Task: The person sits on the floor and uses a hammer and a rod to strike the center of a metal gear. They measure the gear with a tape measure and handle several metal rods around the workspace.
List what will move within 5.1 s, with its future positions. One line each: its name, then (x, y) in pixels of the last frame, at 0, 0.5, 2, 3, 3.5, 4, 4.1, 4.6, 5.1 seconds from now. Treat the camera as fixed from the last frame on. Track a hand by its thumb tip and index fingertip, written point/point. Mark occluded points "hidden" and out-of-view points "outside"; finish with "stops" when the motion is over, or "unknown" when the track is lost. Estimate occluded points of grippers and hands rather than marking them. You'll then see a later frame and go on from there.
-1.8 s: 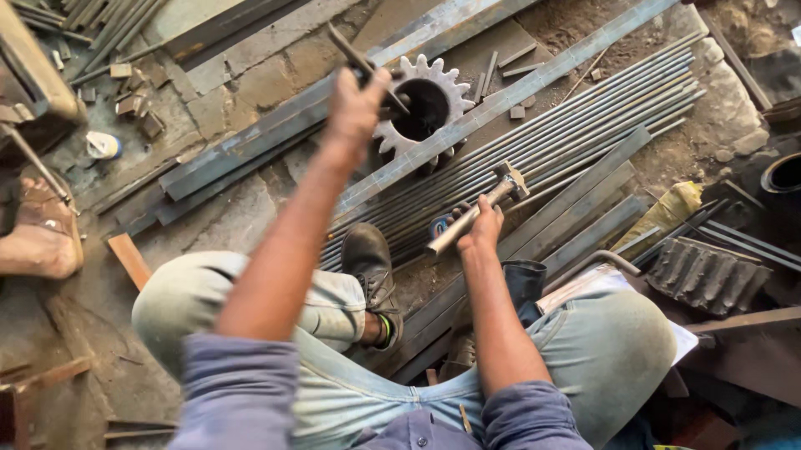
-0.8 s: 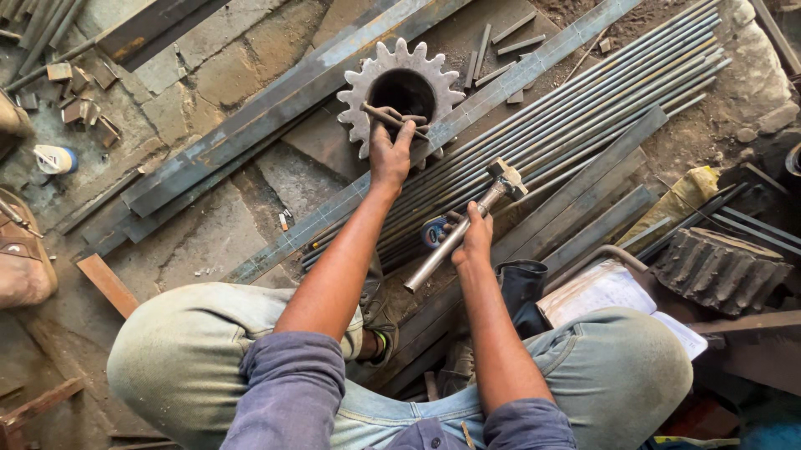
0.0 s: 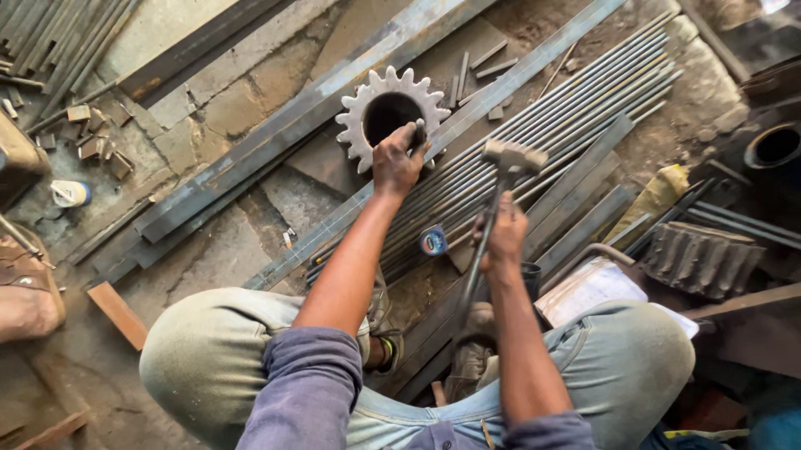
steel-handled sledge hammer: (499, 194) (477, 153) (553, 137) (544, 141) (530, 141) (529, 128) (480, 136) (521, 142) (530, 140)
metal punch with rod holder: (417, 135) (423, 150) (380, 129) (384, 141) (408, 137) (427, 137) (426, 131) (353, 182) (379, 192)
long narrow flat steel bar: (447, 134) (447, 134) (447, 134) (447, 134) (447, 134) (447, 134) (447, 134) (447, 134) (414, 171)
left hand: (430, 145)/(419, 132) (436, 155)/(431, 146) (397, 125)/(392, 123) (398, 139)/(393, 140) (421, 140)/(411, 137) (435, 146)/(429, 134) (433, 147)/(425, 130) (359, 206)/(343, 192) (364, 213)/(363, 200)
right hand: (508, 201)/(491, 209) (479, 176)/(488, 180) (565, 135)/(541, 149) (552, 142)/(530, 159) (532, 151)/(515, 167) (518, 155)/(520, 158) (479, 179)/(489, 173) (502, 153)/(513, 161) (512, 145)/(518, 158)

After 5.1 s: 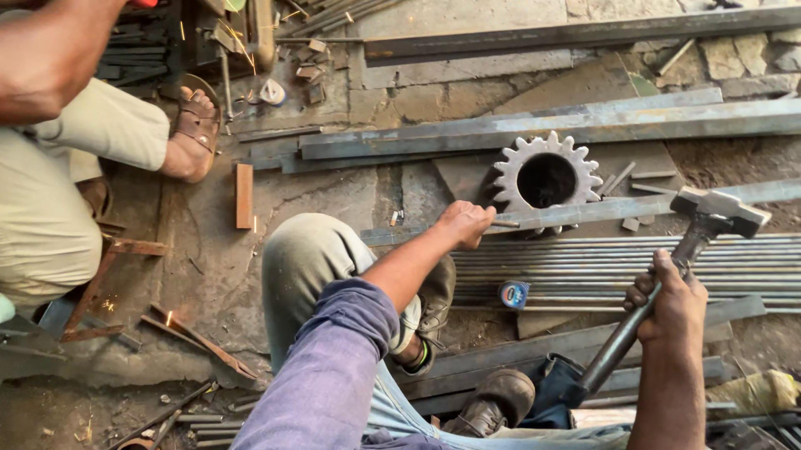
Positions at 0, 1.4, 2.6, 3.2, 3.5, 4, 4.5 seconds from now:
steel-handled sledge hammer: (682, 256) (675, 247) (741, 257) (664, 250) (665, 260) (663, 267) (659, 268)
metal punch with rod holder: (498, 222) (525, 183) (567, 201) (565, 184) (562, 184) (556, 183) (550, 183)
long narrow flat steel bar: (595, 211) (697, 203) (697, 203) (697, 203) (703, 217) stops
left hand: (474, 232)/(480, 221) (537, 190)/(530, 182) (565, 213)/(574, 200) (563, 200)/(565, 187) (470, 245)/(481, 206) (488, 236)/(489, 207) (564, 176)/(583, 179)
right hand: (661, 251)/(659, 265) (655, 243)/(652, 259) (744, 284)/(697, 284) (635, 254)/(628, 279) (650, 252)/(642, 272) (651, 260)/(638, 279) (653, 265)/(633, 278)

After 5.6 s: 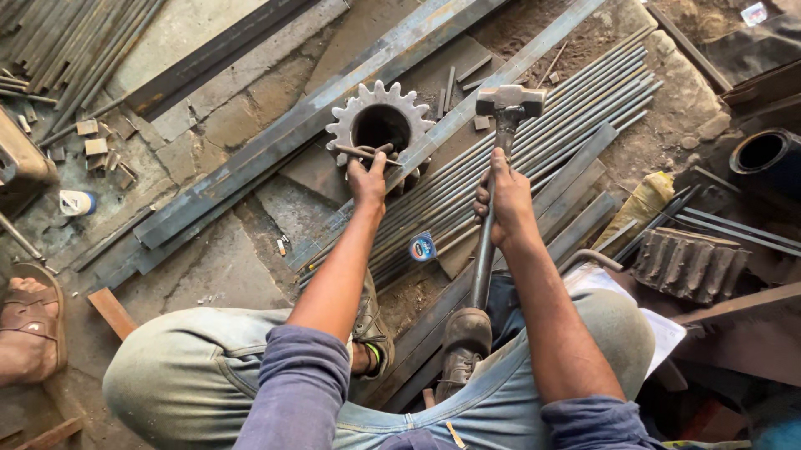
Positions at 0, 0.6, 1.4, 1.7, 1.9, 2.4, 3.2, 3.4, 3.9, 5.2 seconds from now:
steel-handled sledge hammer: (501, 155) (500, 154) (529, 153) (681, 250) (467, 195) (521, 164) (519, 176) (516, 175) (515, 174) (637, 173)
metal punch with rod holder: (368, 154) (370, 150) (409, 148) (419, 164) (421, 163) (392, 155) (348, 143) (360, 141) (371, 149) (406, 151)
left hand: (383, 154)/(374, 149) (385, 152)/(379, 147) (416, 159)/(406, 137) (424, 172)/(423, 154) (422, 176)/(424, 158) (348, 232)/(336, 201) (360, 145)/(339, 145) (372, 143)/(364, 140) (384, 149)/(365, 141) (416, 158)/(410, 141)
right hand: (500, 149)/(488, 178) (500, 149)/(488, 179) (523, 175)/(502, 191) (620, 239)/(599, 221) (470, 219)/(479, 220) (498, 164)/(506, 182) (505, 167)/(506, 187) (502, 166)/(503, 187) (501, 167)/(499, 189) (577, 221)/(531, 215)

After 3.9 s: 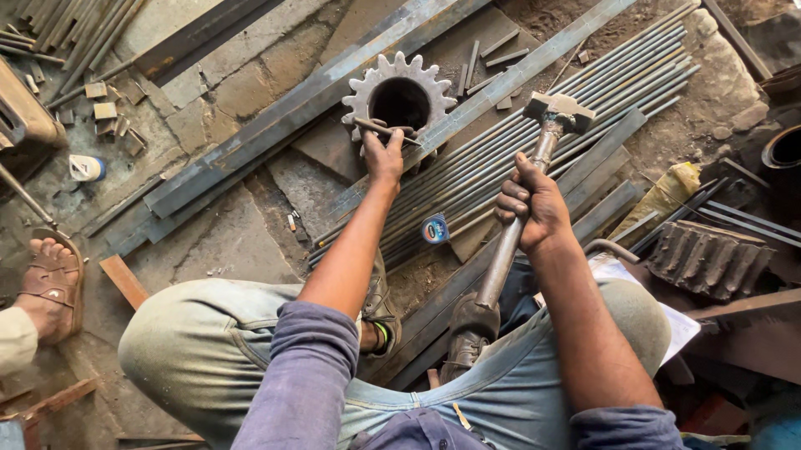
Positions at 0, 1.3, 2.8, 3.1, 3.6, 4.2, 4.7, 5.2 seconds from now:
steel-handled sledge hammer: (538, 162) (681, 168) (488, 160) (471, 167) (472, 172) (472, 171) (480, 164) (657, 169)
metal punch with rod holder: (387, 130) (424, 133) (384, 161) (350, 116) (390, 134) (385, 135) (414, 125) (436, 140)
long narrow flat steel bar: (482, 104) (482, 104) (544, 95) (516, 94) stops
left hand: (399, 131)/(381, 122) (434, 141)/(428, 123) (387, 191)/(373, 161) (372, 121)/(357, 117) (397, 131)/(384, 127) (392, 129)/(379, 129) (426, 132)/(418, 125) (440, 145)/(440, 133)
right hand: (524, 154)/(521, 177) (610, 217)/(558, 208) (467, 185)/(488, 199) (464, 194)/(478, 191) (465, 197)/(479, 193) (466, 197)/(479, 196) (465, 182)/(478, 196) (497, 170)/(518, 183)

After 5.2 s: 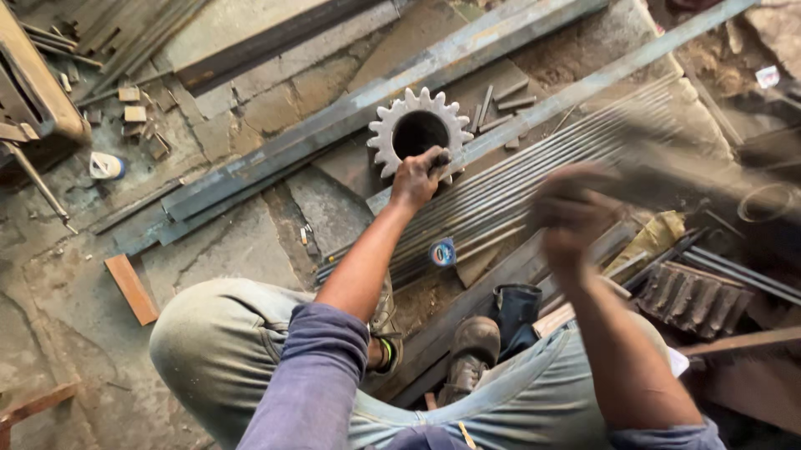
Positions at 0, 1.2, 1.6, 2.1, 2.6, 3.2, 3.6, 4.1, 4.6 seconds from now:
steel-handled sledge hammer: (638, 188) (470, 190) (467, 191) (469, 189) (469, 191) (484, 182) (688, 223) (521, 195) (484, 224)
metal punch with rod holder: (439, 160) (385, 172) (375, 146) (383, 151) (383, 155) (409, 154) (430, 165) (357, 134) (347, 184)
long narrow flat steel bar: (561, 103) (559, 86) stops
left hand: (443, 165)/(444, 154) (396, 201)/(374, 168) (387, 145)/(371, 137) (394, 150)/(380, 146) (394, 152)/(378, 149) (421, 159)/(415, 156) (437, 166)/(433, 160) (368, 145)/(359, 136) (347, 192)/(342, 176)
right hand: (499, 183)/(516, 197) (464, 213)/(477, 209) (466, 216)/(480, 212) (466, 212)/(480, 212) (464, 213)/(481, 213) (472, 205)/(482, 217) (565, 180)/(559, 183) (502, 206)/(503, 216) (470, 242)/(473, 235)

